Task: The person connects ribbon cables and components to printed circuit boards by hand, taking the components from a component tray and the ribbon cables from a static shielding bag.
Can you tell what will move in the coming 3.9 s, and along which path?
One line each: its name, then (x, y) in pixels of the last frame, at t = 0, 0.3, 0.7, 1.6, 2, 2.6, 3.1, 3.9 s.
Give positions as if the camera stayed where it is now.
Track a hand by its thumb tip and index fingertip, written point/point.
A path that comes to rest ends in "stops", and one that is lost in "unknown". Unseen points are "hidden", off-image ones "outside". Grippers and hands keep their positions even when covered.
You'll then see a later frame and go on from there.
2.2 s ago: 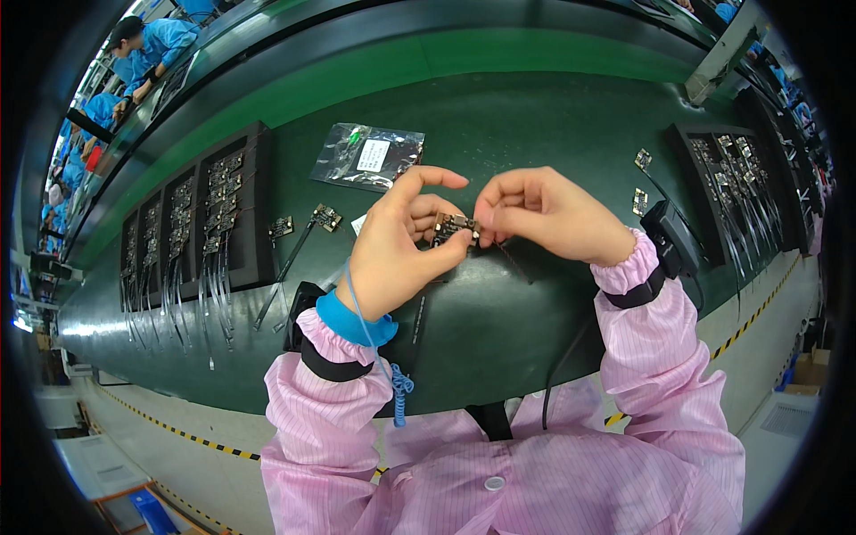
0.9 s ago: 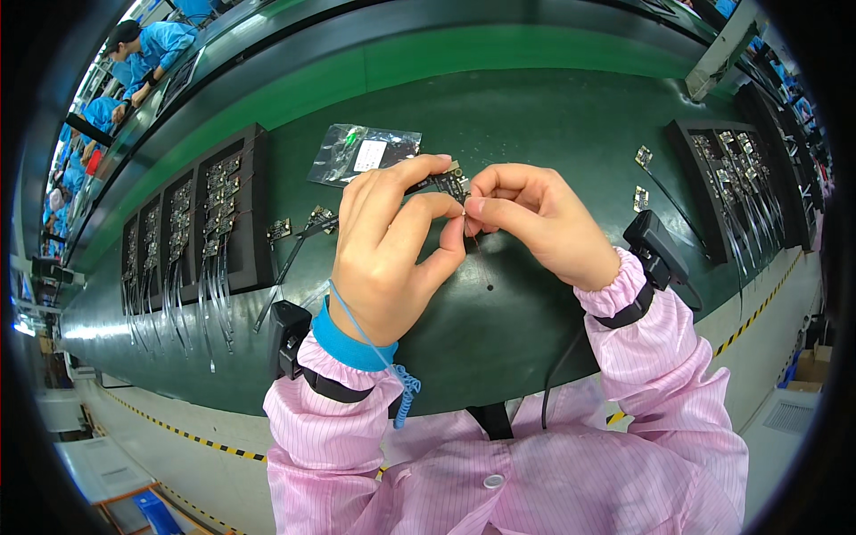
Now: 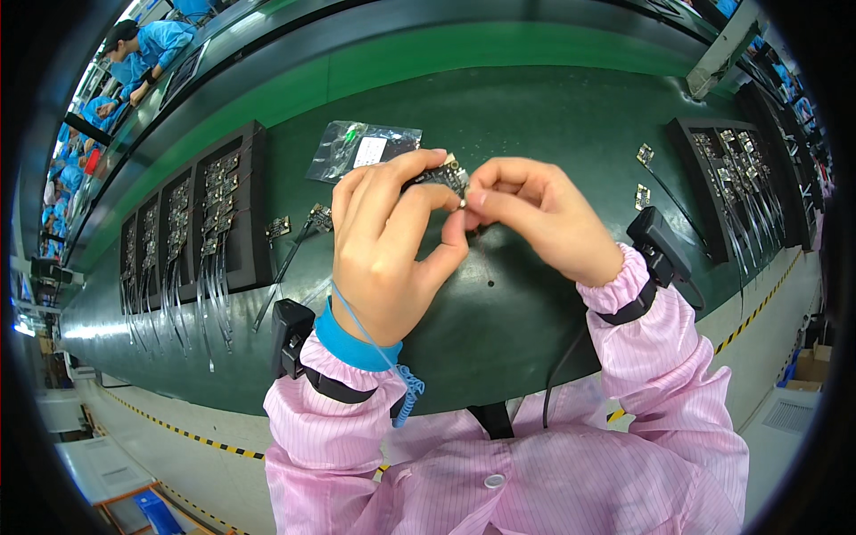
small circuit board with ribbon cable: (448, 177) (504, 169) (495, 187) stops
small circuit board with ribbon cable: (643, 197) (643, 197) (643, 197) (643, 197) (646, 202) (470, 192) (463, 193) (469, 196)
thin wire with round black tip: (480, 247) hidden hidden (535, 195) stops
left hand: (438, 218)/(443, 197) (360, 183)/(358, 156) (407, 193)/(391, 149) (414, 191)/(397, 152) (421, 195)/(408, 159) (474, 207)/(464, 160) (476, 221)/(474, 197) (471, 219)/(473, 202)
right hand: (477, 194)/(466, 204) (525, 157)/(514, 169) (459, 157)/(471, 154) (664, 213)/(670, 208) (656, 226)/(665, 222) (507, 230)/(519, 224) (506, 212)/(507, 208) (509, 213)/(514, 207)

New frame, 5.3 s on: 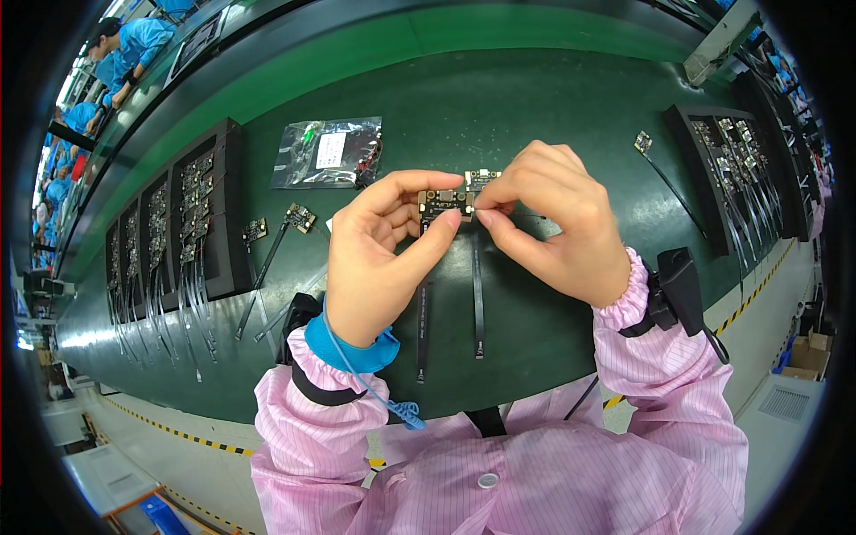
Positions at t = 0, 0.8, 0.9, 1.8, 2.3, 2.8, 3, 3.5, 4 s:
small circuit board with ribbon cable: (445, 205) (446, 219) (449, 225) (451, 236) (451, 254) (456, 187) (455, 190) (461, 198) (462, 196)
thin wire with round black tip: (476, 210) (476, 220) (477, 229) (476, 240) (476, 262) (499, 247) (495, 248) (505, 266) (490, 275)
left hand: (456, 219)/(453, 182) (461, 227)/(457, 195) (463, 236)/(461, 204) (459, 244)/(460, 221) (456, 271)/(464, 230) (439, 231)/(444, 212) (440, 234)/(449, 215) (437, 243)/(445, 227) (441, 242)/(445, 223)
right hand: (499, 212)/(500, 206) (492, 222)/(498, 217) (491, 232)/(492, 223) (488, 245)/(485, 234) (485, 265)/(478, 264) (491, 214)/(473, 222) (487, 220)/(469, 228) (491, 226)/(473, 230) (490, 227)/(474, 232)

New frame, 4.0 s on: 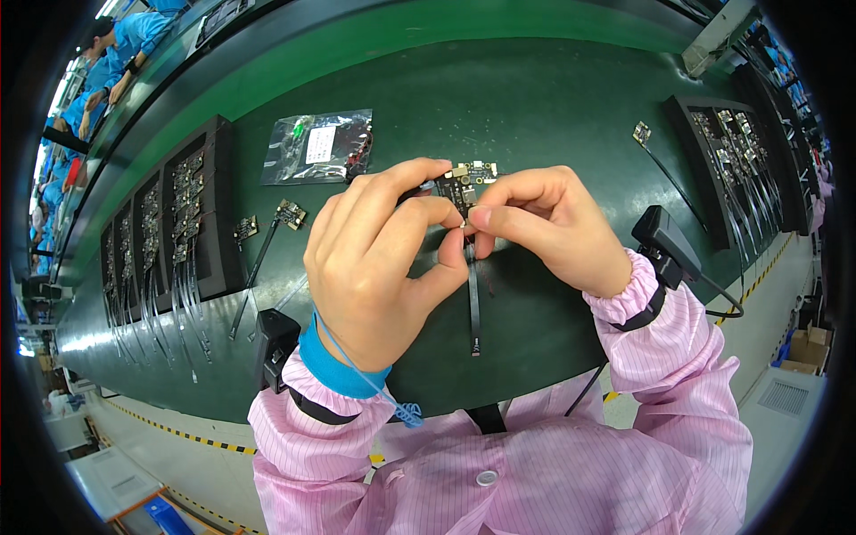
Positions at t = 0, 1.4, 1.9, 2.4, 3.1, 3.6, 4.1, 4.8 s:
small circuit board with ribbon cable: (456, 189) (550, 173) stops
small circuit board with ribbon cable: (641, 132) (641, 132) (641, 132) (641, 132) (642, 139) (620, 111) (401, 185) (428, 216)
thin wire with round black tip: (486, 270) (593, 175) stops
thin wire with round black tip: hidden hidden (375, 141) (605, 72) hidden hidden (454, 209) (465, 200)
left hand: (434, 237)/(438, 217) (333, 172)/(321, 144) (366, 179)/(356, 144) (364, 175)/(347, 134) (409, 194)/(401, 157) (456, 211)/(450, 168) (421, 180)/(425, 144) (443, 201)/(449, 196)
right hand: (486, 220)/(468, 225) (573, 142)/(583, 138) (385, 134)/(403, 130) (616, 106)/(624, 106) (656, 167)/(664, 163) (643, 151)/(657, 148) (495, 213)/(498, 198) (490, 210)/(490, 191)

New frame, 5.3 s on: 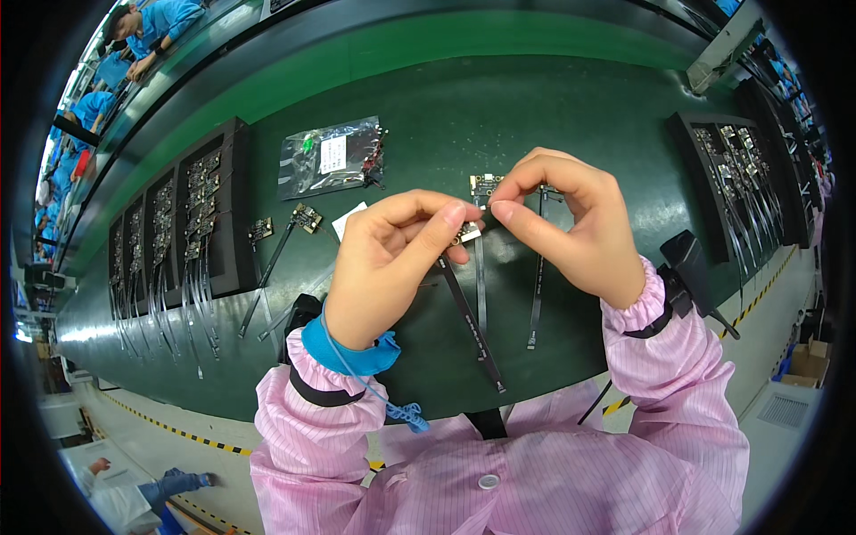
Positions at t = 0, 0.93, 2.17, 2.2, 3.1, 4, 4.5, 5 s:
small circuit board with ribbon cable: (459, 231) (450, 221) (452, 220) (457, 218) (443, 207) stops
left hand: (463, 217)/(473, 209) (464, 227)/(459, 199) (468, 228)/(462, 200) (466, 229)/(462, 200) (447, 242)/(447, 226) stops
right hand: (504, 211)/(507, 203) (495, 221)/(496, 214) (491, 223)/(495, 217) (492, 223)/(494, 217) (465, 215)/(459, 222) (452, 225)/(459, 229) (453, 235)/(459, 236) (451, 233)/(459, 234)

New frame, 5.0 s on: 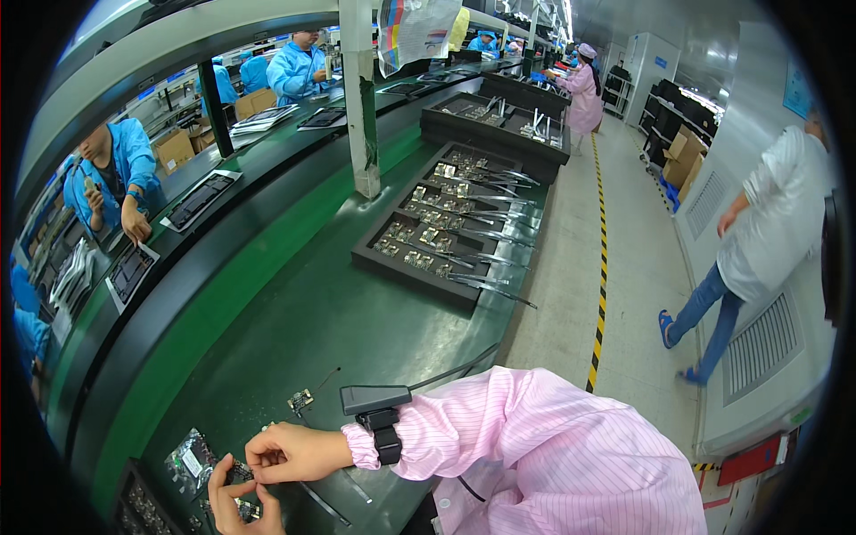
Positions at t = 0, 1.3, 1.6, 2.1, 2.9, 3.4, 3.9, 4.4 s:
small circuit board with ribbon cable: (241, 472) (243, 473) (245, 473) (246, 473) (240, 469) (239, 489) (252, 368) (361, 354)
left hand: (262, 488)/(251, 482) (263, 489)/(252, 485) (266, 491)/(254, 485) (267, 491)/(256, 489) (251, 488)/(229, 472) (244, 501)/(210, 475) (196, 477)/(187, 470) (314, 461)/(288, 452)
right hand: (261, 479)/(270, 474) (262, 480)/(273, 476) (264, 481)/(276, 477) (264, 482)/(276, 479) (260, 472)/(268, 470) (252, 482)/(261, 482) (263, 356)/(262, 370) (361, 348)/(374, 349)

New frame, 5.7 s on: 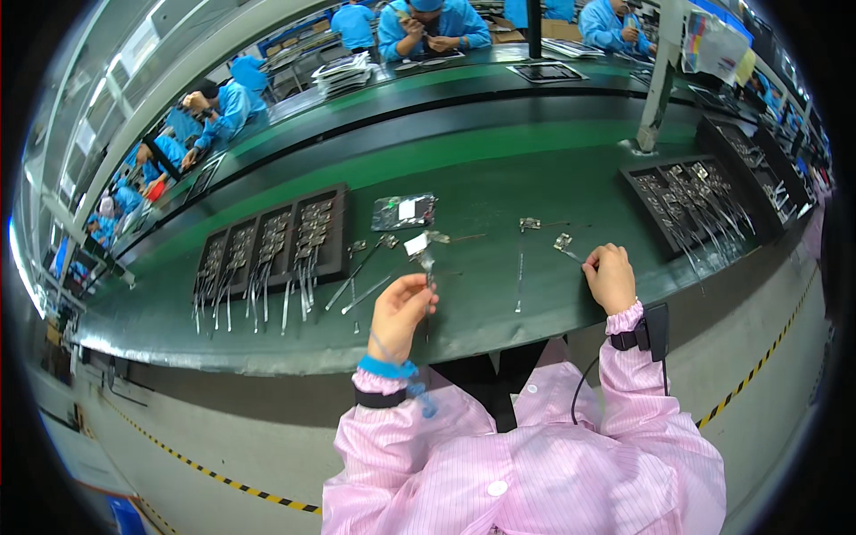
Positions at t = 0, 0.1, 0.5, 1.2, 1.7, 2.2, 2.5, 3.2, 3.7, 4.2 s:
small circuit board with ribbon cable: (425, 261) (425, 257) (478, 272) (618, 186) (616, 185) (668, 208) (669, 208) (677, 189) (686, 162) (747, 158)
small circuit board with ribbon cable: (530, 223) (530, 223) (530, 223) (530, 223) (530, 223) (530, 223) (530, 223) (530, 223) (530, 223) (493, 268)
small circuit board with ribbon cable: (563, 242) (560, 245) (564, 261) (791, 233) (777, 157) (725, 146) (719, 144) hidden hidden hidden
thin wire with round black tip: (447, 274) (443, 246) (504, 225) (604, 192) (594, 188) (616, 223) (621, 222) hidden hidden hidden
left hand: (429, 292)/(429, 278) (430, 299)/(428, 287) (494, 336)/(487, 324) (619, 225)/(614, 220) (613, 215)/(606, 216) (652, 257)/(635, 264) (658, 257)/(641, 263) (700, 228)/(695, 224) (570, 245)/(558, 243) (491, 290)/(480, 281)
right hand: (588, 267)/(594, 266) (584, 270)/(591, 267) (582, 273)/(584, 269) (794, 250)/(793, 243) (787, 166)/(786, 164) (729, 147)/(728, 147) (721, 145)/(719, 142) (697, 190)/(687, 198) (704, 168)/(700, 169) (763, 160)/(761, 158)

